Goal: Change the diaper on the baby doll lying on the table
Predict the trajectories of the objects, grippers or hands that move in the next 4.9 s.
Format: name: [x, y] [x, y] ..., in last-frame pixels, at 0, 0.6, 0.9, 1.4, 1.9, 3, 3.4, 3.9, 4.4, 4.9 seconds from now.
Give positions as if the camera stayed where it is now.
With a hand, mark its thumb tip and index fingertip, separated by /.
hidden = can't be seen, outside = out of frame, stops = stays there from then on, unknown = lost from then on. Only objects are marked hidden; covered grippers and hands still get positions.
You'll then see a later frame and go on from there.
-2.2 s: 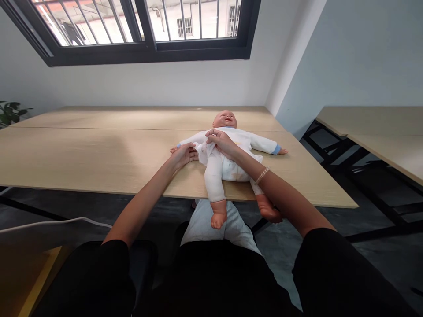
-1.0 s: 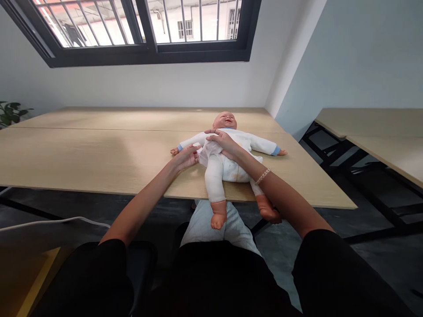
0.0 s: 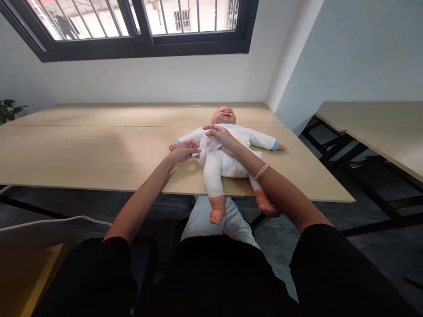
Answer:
left hand: [202, 152]/[197, 148] [194, 150]/[191, 145] [194, 147]/[192, 144] [205, 136]/[198, 133] [203, 133]/[198, 135] unknown
right hand: [205, 134]/[204, 129] [197, 157]/[195, 146] [207, 146]/[198, 144] [203, 144]/[198, 135] [201, 140]/[203, 137] [207, 134]/[209, 131] [206, 137]/[212, 128] [208, 130]/[210, 128] [212, 137]/[208, 126] [216, 139]/[216, 138]

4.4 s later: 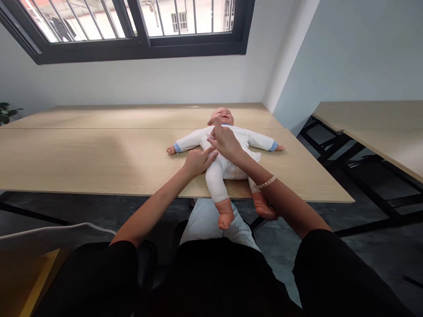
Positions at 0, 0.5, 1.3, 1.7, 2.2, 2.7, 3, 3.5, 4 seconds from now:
left hand: [217, 153]/[215, 152] [216, 151]/[216, 151] [219, 139]/[217, 137] [216, 144]/[211, 143] [220, 143]/[211, 141] [229, 146]/[222, 154] [227, 150]/[229, 151] [229, 158]/[234, 149] [224, 171]/[217, 167]
right hand: [210, 139]/[205, 128] [214, 141]/[214, 140] [217, 142]/[221, 143] [215, 142]/[217, 142] [221, 142]/[223, 138] [225, 148]/[229, 140] [238, 142]/[239, 137] [228, 163]/[227, 147] [247, 171]/[253, 165]

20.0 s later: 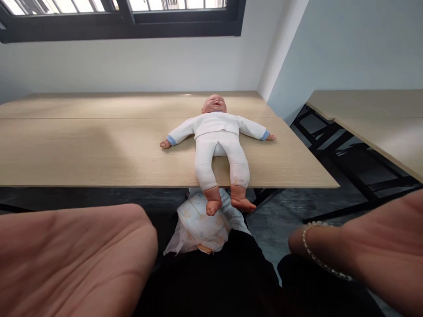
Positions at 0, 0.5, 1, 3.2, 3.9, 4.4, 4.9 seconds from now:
white disposable diaper: [200, 225] [200, 225] [205, 230] [238, 216] [350, 229] [367, 226] hidden

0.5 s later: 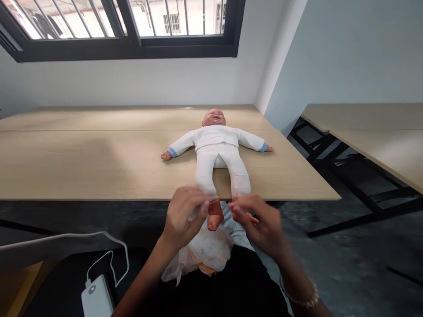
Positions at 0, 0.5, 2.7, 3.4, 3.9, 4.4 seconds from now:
white disposable diaper: [204, 249] [207, 245] [241, 231] [357, 246] [375, 242] hidden
left hand: [207, 206]/[213, 207] [197, 259]/[210, 238] [222, 211]/[233, 213] [232, 225]/[242, 215] [205, 199]/[221, 207] [215, 199]/[242, 188]
right hand: [237, 215]/[232, 214] [225, 261]/[219, 254] [276, 264]/[269, 241] [353, 222]/[350, 215] [362, 217]/[363, 235] unknown

